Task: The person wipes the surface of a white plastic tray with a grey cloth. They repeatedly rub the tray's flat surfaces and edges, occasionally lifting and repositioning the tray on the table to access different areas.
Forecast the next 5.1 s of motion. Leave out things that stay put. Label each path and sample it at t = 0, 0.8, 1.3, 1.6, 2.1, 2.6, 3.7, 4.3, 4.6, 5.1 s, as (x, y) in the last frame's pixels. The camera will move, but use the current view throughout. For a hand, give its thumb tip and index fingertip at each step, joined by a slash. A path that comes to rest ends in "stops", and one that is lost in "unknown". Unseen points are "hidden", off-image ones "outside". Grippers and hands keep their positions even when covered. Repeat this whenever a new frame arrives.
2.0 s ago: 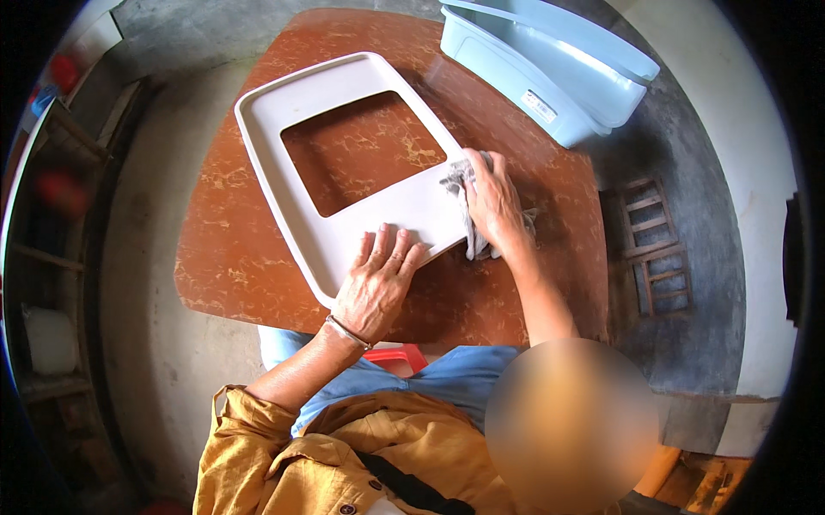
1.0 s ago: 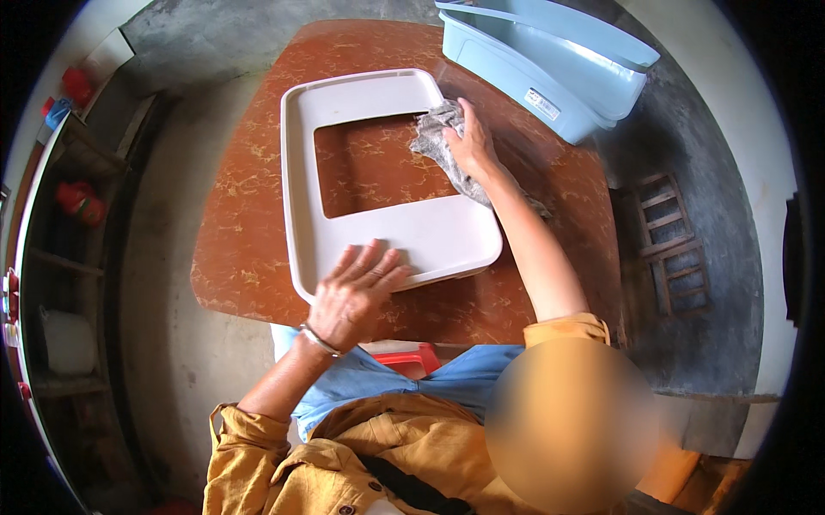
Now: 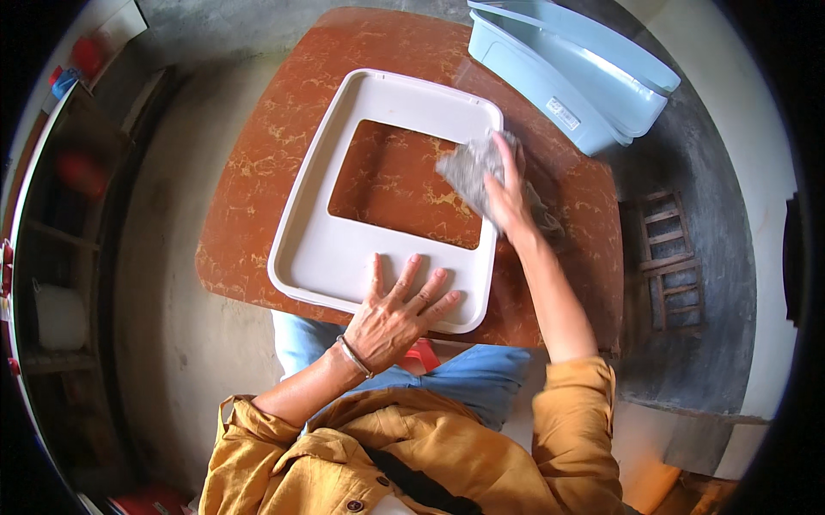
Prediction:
white plastic tray: (393, 200) (380, 194) (390, 193) (388, 191) (386, 193) (410, 207) (439, 209) (459, 226) (474, 224) (458, 215)
grey cloth: (485, 178) (378, 259) (410, 275) (381, 253) (411, 279) (363, 250) (380, 150) (385, 132) (443, 108) (436, 105)
left hand: (423, 321)/(456, 292) (346, 290)/(338, 300) (289, 225)/(283, 185) (286, 219)/(289, 187) (288, 223)/(284, 191) (332, 262)/(313, 213) (415, 310)/(372, 243) (427, 310)/(428, 260) (443, 314)/(445, 265) (451, 314)/(448, 265)
right hand: (488, 172)/(494, 132) (405, 291)/(377, 214) (441, 283)/(405, 267) (399, 264)/(378, 239) (439, 294)/(399, 283) (358, 266)/(336, 233) (373, 139)/(366, 124) (399, 142)/(383, 120) (433, 129)/(431, 108) (439, 116)/(440, 95)

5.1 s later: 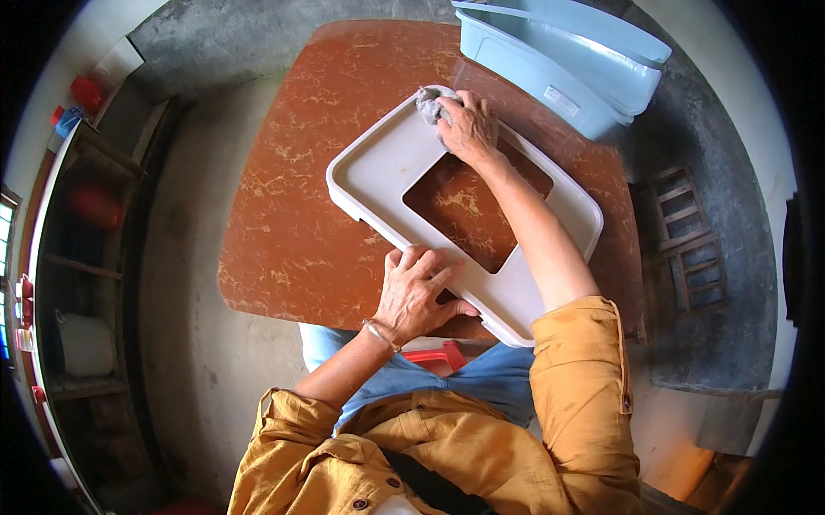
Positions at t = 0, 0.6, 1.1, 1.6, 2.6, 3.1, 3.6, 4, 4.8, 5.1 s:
white plastic tray: (467, 212) (463, 216) (468, 217) (468, 222) (466, 206) (459, 196) (460, 195) (462, 186) (468, 196) (463, 194)
grey cloth: (437, 108) (449, 140) (444, 114) (371, 183) (376, 161) (374, 133) (395, 121) (498, 144) (429, 218) (465, 254)
left hand: (471, 312)/(464, 264) (505, 419)/(522, 406) (474, 346)/(489, 331) (425, 297)/(421, 274) (434, 292)/(430, 268) (380, 263)/(375, 247) (395, 265)/(377, 254) (396, 263)/(377, 253) (398, 274)/(379, 256) (400, 272)/(380, 257)
right hand: (441, 118)/(440, 98) (432, 123)/(433, 105) (440, 129)/(441, 103) (387, 198)/(378, 175) (381, 172)/(382, 156) (382, 155)/(379, 147) (406, 132)/(402, 126) (492, 142)/(495, 142) (429, 236)/(429, 211) (494, 276)/(478, 273)

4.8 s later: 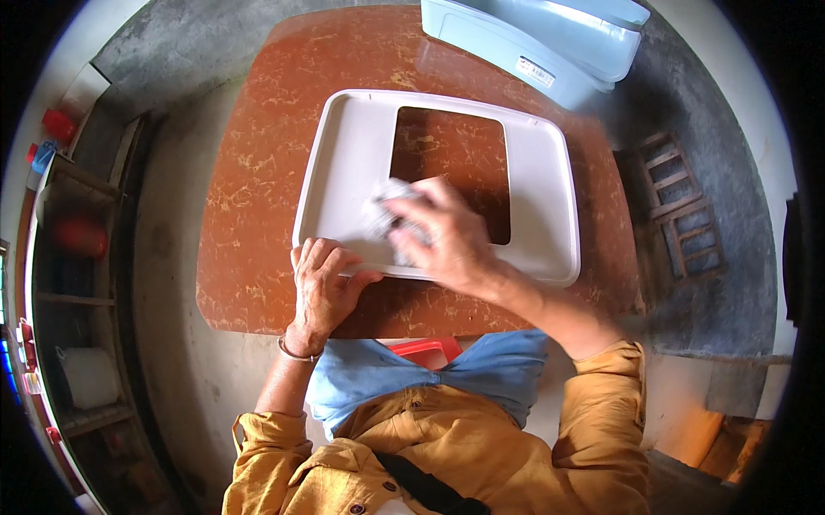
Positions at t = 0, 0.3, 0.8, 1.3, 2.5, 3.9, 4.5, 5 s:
white plastic tray: (438, 185) (433, 184) (434, 186) (427, 185) (426, 154) (353, 59) (375, 188) (393, 207)
grey cloth: (397, 216) (441, 247) (375, 243) (500, 245) (591, 273) (492, 219) (416, 225) (286, 227)
left hand: (374, 275)/(351, 260) (375, 274)/(352, 262) (369, 268)/(326, 219) (370, 276)/(325, 219) (347, 216)/(339, 193) (226, 125)/(234, 136) (310, 261)/(317, 254) (325, 288)/(317, 243)
right hand: (399, 235)/(397, 208) (475, 268)/(457, 267) (389, 260)/(395, 252) (509, 265)/(509, 261) (588, 276)/(597, 274) (487, 223)/(494, 203) (428, 235)/(429, 198) (295, 238)/(287, 220)

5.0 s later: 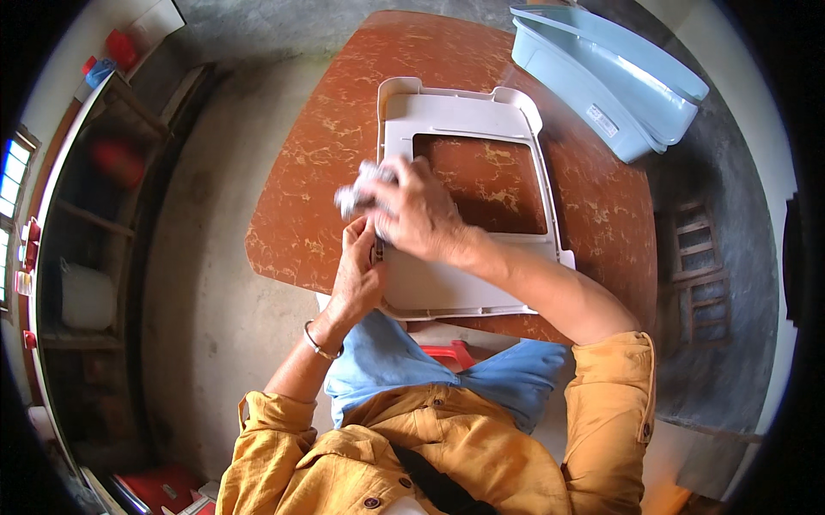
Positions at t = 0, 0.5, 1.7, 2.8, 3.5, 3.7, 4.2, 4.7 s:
grey cloth: (367, 193) (379, 137) (406, 233) (503, 300) (524, 272) (446, 261) (520, 258) (434, 260)
left hand: (383, 262)/(387, 217) (384, 274)/(368, 214) (370, 252)/(336, 213) (410, 258)/(394, 219) (435, 321)/(424, 316) (434, 318)/(423, 316) (425, 318)/(418, 314) (416, 313)/(407, 309)
right hand: (373, 206)/(370, 187) (380, 157)/(382, 144) (407, 266)/(418, 258) (537, 305)/(525, 317) (536, 291)/(531, 286) (452, 287)/(450, 274) (534, 275)/(533, 268) (451, 281)/(452, 274)

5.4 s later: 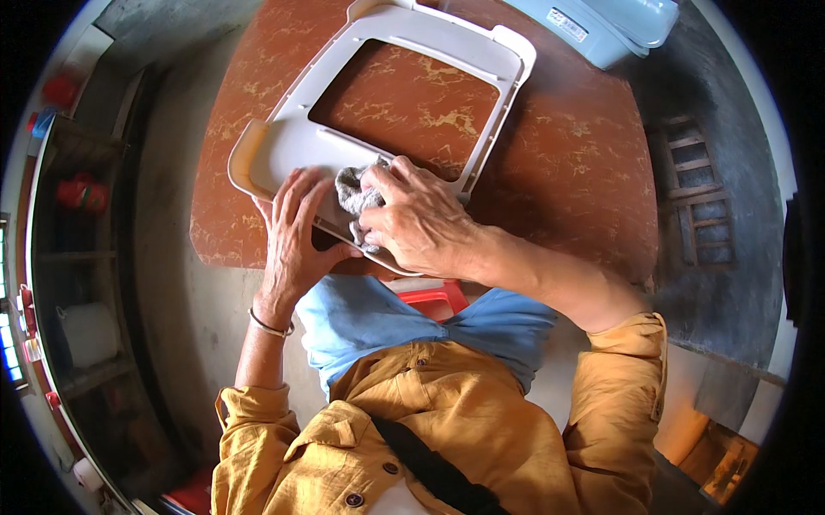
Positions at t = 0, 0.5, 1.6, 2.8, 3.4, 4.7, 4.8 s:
white plastic tray: (389, 131) (393, 140) (384, 136) (400, 126) (400, 125) (359, 117) (359, 117)
grey cloth: (361, 200) (370, 233) (415, 185) (458, 183) (452, 188) (503, 102) (480, 112)
left hand: (359, 249)/(331, 182) (383, 271)/(334, 177) (372, 290)/(339, 192) (414, 264)/(410, 264) (415, 265)/(410, 267) (391, 219)/(377, 165) (410, 211)/(392, 157)
right hand: (374, 236)/(378, 226) (399, 264)/(402, 261) (435, 207)/(423, 207) (450, 195)/(460, 181) (449, 201)/(457, 193) (504, 119)/(504, 111) (485, 125)/(483, 119)

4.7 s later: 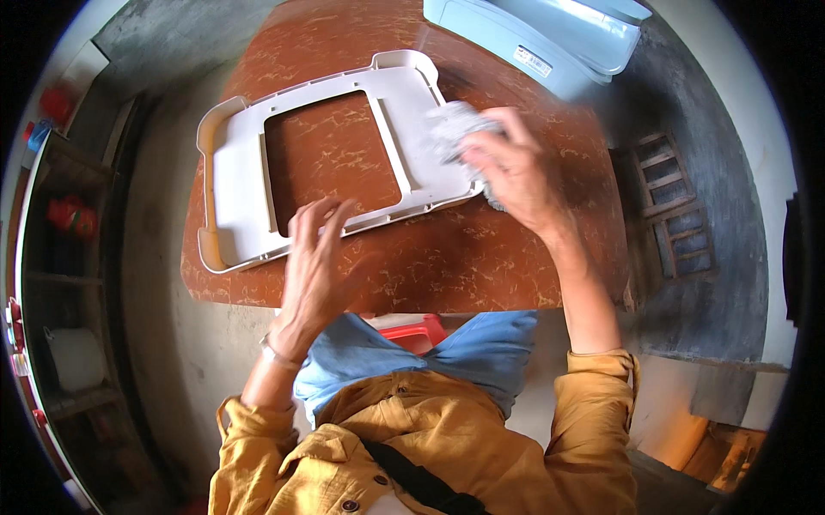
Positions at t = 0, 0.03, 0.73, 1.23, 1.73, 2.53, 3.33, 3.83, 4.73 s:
grey cloth: (464, 142) (444, 152) (441, 199) (425, 201) (465, 155) (423, 177) (424, 133) (423, 150) (447, 151)
left hand: (364, 254)/(350, 205) (382, 246)/(364, 197) (385, 247)/(381, 228) (389, 254)/(381, 236) (394, 254)/(387, 233) (397, 258)/(392, 242) stops
right hand: (465, 158)/(466, 150) (448, 164)/(447, 159) (444, 228)/(440, 234) (435, 235)/(425, 223) (461, 169)/(452, 144) (427, 191)/(413, 158) (416, 124)/(418, 106) (419, 153)/(417, 133) (440, 151)/(455, 140)

